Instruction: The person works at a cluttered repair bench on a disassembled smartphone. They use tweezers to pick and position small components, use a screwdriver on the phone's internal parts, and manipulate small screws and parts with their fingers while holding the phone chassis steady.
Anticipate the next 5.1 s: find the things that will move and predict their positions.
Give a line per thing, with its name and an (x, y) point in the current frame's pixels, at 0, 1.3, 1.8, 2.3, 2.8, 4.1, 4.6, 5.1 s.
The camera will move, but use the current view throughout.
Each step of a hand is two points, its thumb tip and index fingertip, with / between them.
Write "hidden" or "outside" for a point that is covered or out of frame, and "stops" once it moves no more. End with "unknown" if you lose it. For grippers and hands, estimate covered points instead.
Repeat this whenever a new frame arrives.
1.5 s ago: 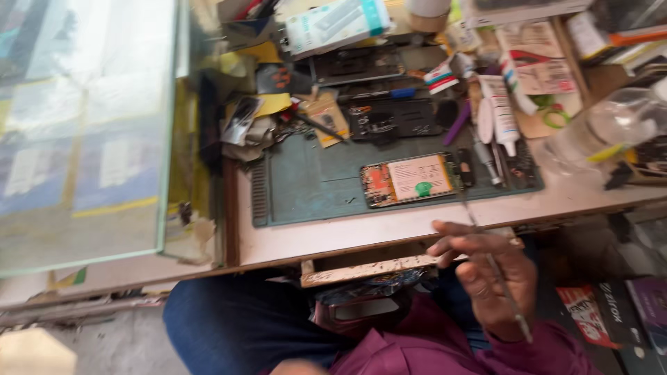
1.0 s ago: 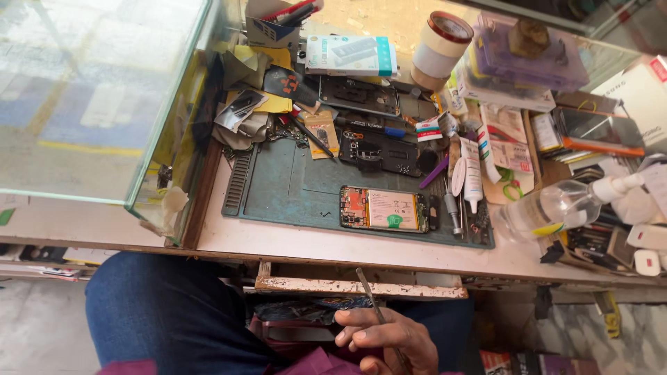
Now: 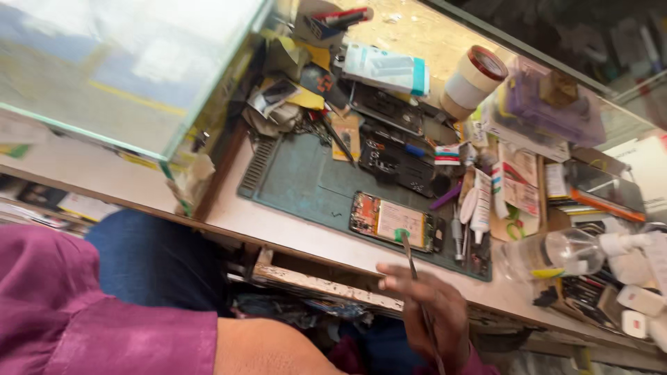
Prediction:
thin metal pry tool: (423, 304) (428, 163) (400, 171) (367, 182) (361, 190) (381, 181) stops
left hand: outside (320, 142)/(317, 143) (311, 127)/(309, 126) (312, 124)/(309, 122) (312, 125)/(308, 125) (314, 135)/(308, 132) stops
right hand: (412, 288)/(398, 277) (386, 164)/(386, 169) (370, 166)/(370, 156) (355, 184)/(343, 166) (354, 190)/(341, 174) (368, 182)/(357, 173) stops

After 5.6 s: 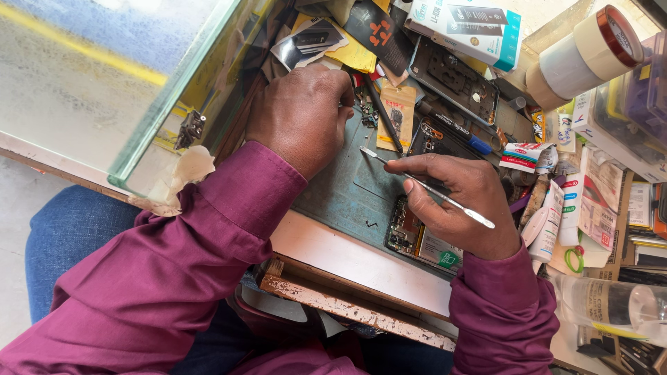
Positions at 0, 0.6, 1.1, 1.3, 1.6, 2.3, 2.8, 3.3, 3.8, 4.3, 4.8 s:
thin metal pry tool: (427, 187) (421, 181) (421, 179) (421, 172) (411, 176) (439, 173) (448, 179) (437, 178) stops
left hand: (350, 110)/(343, 103) (349, 109)/(343, 102) (349, 108)/(341, 102) (348, 107)/(341, 101) (344, 107)/(339, 102) (343, 108)/(340, 106) (349, 131)/(355, 120) (342, 128)/(349, 114) (352, 134)/(349, 119) (356, 138)/(353, 132) (353, 134)/(357, 133)
right hand: (406, 185)/(394, 166) (400, 177)/(388, 157) (402, 178)/(391, 158) (401, 169)/(390, 144) (393, 174)/(383, 151) (419, 169)/(408, 145) (428, 171)/(417, 153) (417, 173)/(408, 155) (417, 172)/(407, 155) (415, 175)/(405, 158) (419, 178)/(411, 158)

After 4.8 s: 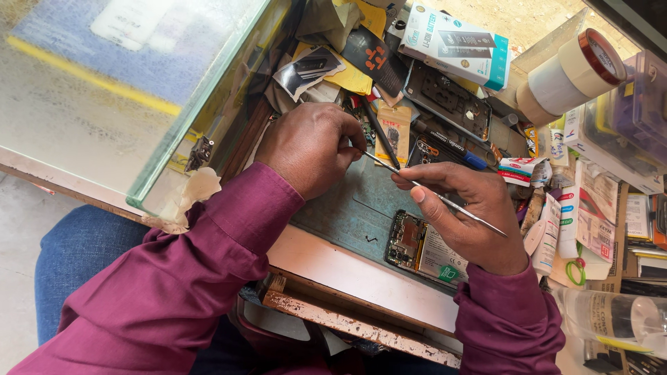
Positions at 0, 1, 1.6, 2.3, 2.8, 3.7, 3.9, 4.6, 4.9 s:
thin metal pry tool: (432, 193) (465, 180) (464, 181) (461, 185) (461, 185) (453, 193) (449, 192) (455, 195) (456, 193)
left hand: (352, 151)/(356, 150) (363, 161)/(367, 157) (362, 165)/(367, 161) (361, 164)/(367, 163) stops
right hand: (416, 193)/(408, 173) (438, 176)/(437, 168) (432, 177)/(431, 169) (430, 180)/(445, 167) (430, 179)/(442, 170) (419, 187)/(424, 175) stops

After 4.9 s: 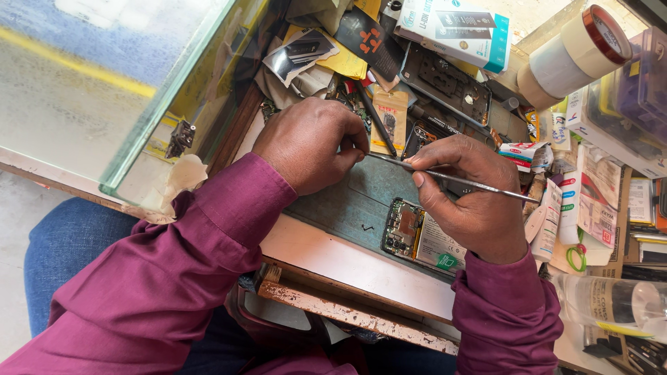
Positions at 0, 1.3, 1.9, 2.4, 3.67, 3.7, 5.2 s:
thin metal pry tool: (453, 179) (436, 169) (415, 189) (420, 195) (418, 189) (423, 196) (431, 200)
left hand: (353, 151)/(358, 150) (324, 123)/(332, 119) (328, 106)/(334, 107) (335, 108)/(336, 109) (337, 111)/(337, 111) (337, 111)/(338, 111) (335, 120)/(338, 119)
right hand: (420, 175)/(422, 165) (412, 166)/(412, 151) (397, 184)/(382, 168) (402, 191)/(385, 178) (400, 190)/(384, 172) (405, 192)/(388, 178) (415, 193)/(407, 196)

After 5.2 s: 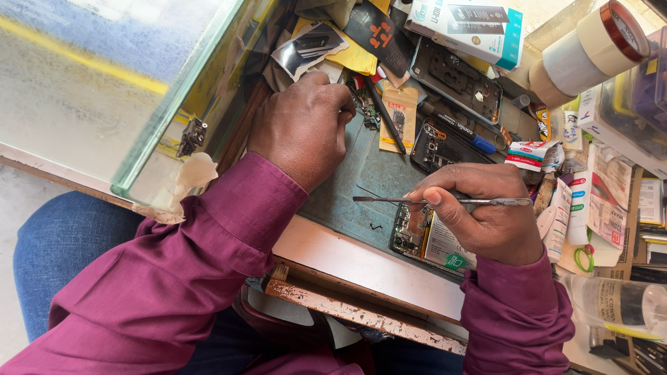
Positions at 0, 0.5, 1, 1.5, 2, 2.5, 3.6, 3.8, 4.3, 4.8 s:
thin metal pry tool: (442, 201) (450, 199) (458, 200) (436, 205) (448, 210) (462, 208) (437, 218) (432, 221) (434, 205) (439, 207)
right hand: (426, 194)/(417, 196) (437, 188)/(426, 193) (447, 193)/(434, 197) (421, 202)/(411, 201) (432, 204)/(422, 206) (457, 203)/(440, 207) (423, 218)/(414, 220) (418, 222)/(412, 223) (423, 202)/(413, 201) (422, 205)/(414, 203)

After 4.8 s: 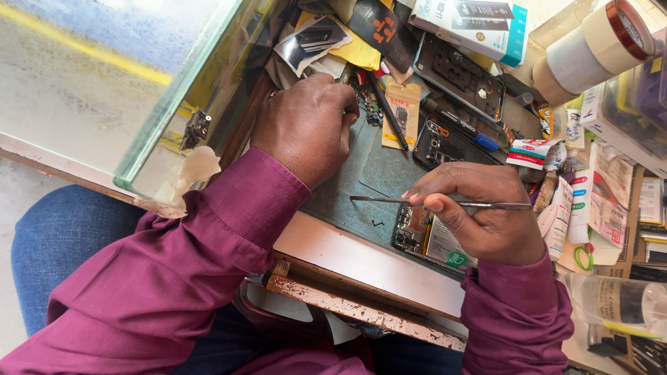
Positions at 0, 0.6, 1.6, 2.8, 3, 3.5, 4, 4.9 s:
thin metal pry tool: (441, 203) (453, 211) (457, 211) (436, 229) (434, 231) (436, 235) (432, 234) (441, 232)
left hand: (350, 117)/(349, 116) (352, 120)/(348, 115) (351, 122)/(347, 116) (356, 127)/(349, 117) stops
right hand: (424, 200)/(416, 199) (442, 214)/(431, 212) (451, 208)/(437, 212) (415, 247)/(409, 230) (415, 250)/(410, 236) (419, 253)/(411, 236) (414, 250)/(412, 237) (417, 247)/(411, 233)

